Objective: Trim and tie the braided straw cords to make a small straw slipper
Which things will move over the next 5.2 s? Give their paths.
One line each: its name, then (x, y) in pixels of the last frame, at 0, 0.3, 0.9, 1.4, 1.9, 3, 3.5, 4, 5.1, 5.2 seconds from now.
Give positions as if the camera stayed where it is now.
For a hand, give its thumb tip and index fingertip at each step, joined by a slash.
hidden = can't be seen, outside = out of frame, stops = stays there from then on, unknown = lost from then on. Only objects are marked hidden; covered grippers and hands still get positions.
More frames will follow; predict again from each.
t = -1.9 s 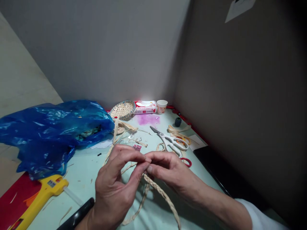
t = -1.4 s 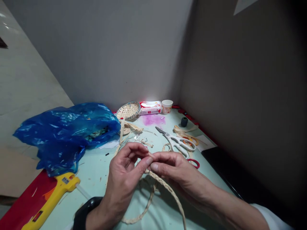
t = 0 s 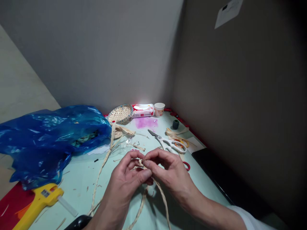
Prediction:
braided straw cord: (158, 187) (149, 189) (149, 187) (144, 187) (143, 194) (144, 183) (147, 184) (146, 182) (145, 185) (145, 186)
left hand: (152, 166)/(146, 158) (149, 167)/(144, 155) (147, 162)/(144, 164) (143, 160)/(140, 163) (146, 163)/(142, 169) (145, 162)/(143, 163) (144, 162)/(141, 166) (146, 160)/(141, 159) (141, 163)/(142, 166) (141, 163)/(142, 166)
right hand: (143, 161)/(143, 164) (145, 160)/(144, 163) (146, 161)/(144, 164) (145, 160)/(149, 157) (149, 175)/(141, 176) (145, 165)/(141, 163) (148, 166)/(148, 171) (143, 163)/(146, 172) (145, 163)/(146, 173) (146, 163)/(147, 172)

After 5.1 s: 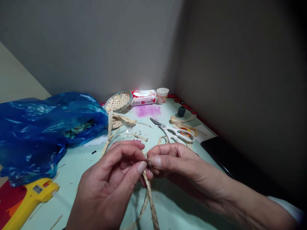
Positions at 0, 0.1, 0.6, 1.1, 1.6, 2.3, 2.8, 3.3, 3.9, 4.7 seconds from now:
braided straw cord: (149, 189) (149, 190) (151, 190) (144, 191) (146, 184) (144, 184) (144, 187) (143, 188) (152, 192) (155, 195)
left hand: (144, 158)/(144, 162) (143, 158)/(145, 162) (148, 160)/(147, 165) (141, 153)/(138, 156) (138, 150)/(136, 157) (140, 151)/(138, 155) (142, 151)/(133, 151) (145, 153)/(139, 158) (147, 164)/(147, 170) (150, 161)/(149, 168)
right hand: (149, 160)/(150, 172) (150, 159)/(152, 172) (145, 160)/(149, 166) (153, 145)/(153, 153) (152, 142)/(154, 150) (149, 155)/(150, 162) (147, 156)/(150, 164) (153, 158)/(151, 164) (156, 164)/(143, 160) (147, 159)/(144, 156)

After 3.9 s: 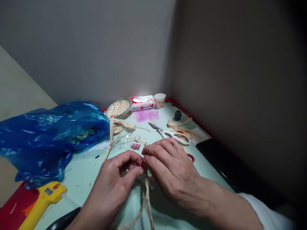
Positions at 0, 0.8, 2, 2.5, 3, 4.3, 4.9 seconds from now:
braided straw cord: (147, 189) (148, 190) (147, 194) (143, 193) (148, 182) (145, 192) (145, 200)
left hand: (143, 166)/(143, 171) (145, 163)/(144, 169) (141, 160)/(140, 166) (139, 151)/(141, 150) (147, 158)/(146, 169) (148, 163)/(140, 164) (148, 171)/(146, 175)
right hand: (149, 164)/(140, 162) (142, 161)/(139, 158) (142, 170)/(143, 165) (142, 167)/(144, 166) (148, 151)/(150, 152) (149, 162)/(147, 166) (146, 174)/(137, 177)

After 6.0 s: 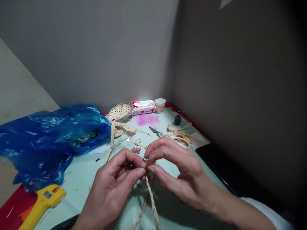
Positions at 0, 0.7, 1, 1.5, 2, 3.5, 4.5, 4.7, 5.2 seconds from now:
braided straw cord: (150, 190) (148, 194) (142, 193) (149, 195) (150, 196) (145, 185) (137, 183) (141, 184) (160, 178)
left hand: (146, 165)/(144, 171) (144, 166)/(137, 173) (143, 165)/(138, 173) (140, 170)/(140, 175) (139, 172)/(151, 177) (141, 176)/(144, 179) (133, 161)/(131, 171) (136, 152)/(135, 154) (158, 172)/(162, 177)
right hand: (151, 166)/(148, 169) (154, 180)/(144, 182) (148, 173)/(144, 166) (146, 169)/(149, 171) (144, 168)/(143, 172) (150, 170)/(152, 174) (157, 157)/(159, 159) (155, 151)/(156, 155) (155, 149)/(156, 153)

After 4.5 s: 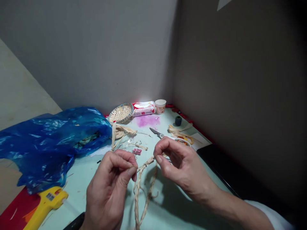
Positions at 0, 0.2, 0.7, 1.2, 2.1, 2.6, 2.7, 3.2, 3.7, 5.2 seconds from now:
braided straw cord: (138, 185) (142, 186) (161, 180) (158, 185) (143, 191) (141, 194) (140, 194) (147, 197) (151, 184) (83, 206)
left hand: (133, 163)/(131, 173) (136, 154)/(136, 156) (158, 174)/(162, 179) (157, 172)/(154, 179) (151, 165)/(149, 172) (150, 166)/(149, 171) (149, 167)/(149, 172) (146, 161)/(150, 172) (142, 159)/(146, 168) (100, 139)/(102, 148)
right hand: (157, 159)/(159, 161) (155, 153)/(157, 157) (155, 151)/(156, 155) (152, 153)/(151, 154) (149, 159)/(150, 162) (151, 161)/(150, 166) (153, 161)/(152, 166) (154, 157)/(154, 160) (177, 145)/(176, 144) unknown

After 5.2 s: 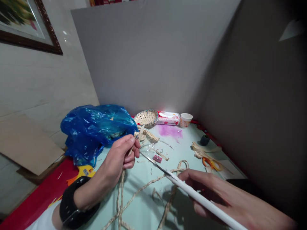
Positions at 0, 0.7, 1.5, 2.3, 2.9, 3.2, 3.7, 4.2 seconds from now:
braided straw cord: (121, 188) (128, 199) (132, 198) (132, 198) (130, 200) (130, 203) (130, 209) (128, 205)
white-handled scissors: hidden (180, 182) (179, 185) (177, 183) (178, 184) (180, 185) (181, 186) (195, 155)
left hand: (139, 137)/(139, 145) (150, 154)/(149, 163) (153, 156)/(152, 168) (152, 156)/(149, 169) (152, 156)/(148, 169) (153, 158)/(147, 171) (153, 161)/(146, 173) (144, 151)/(148, 164)

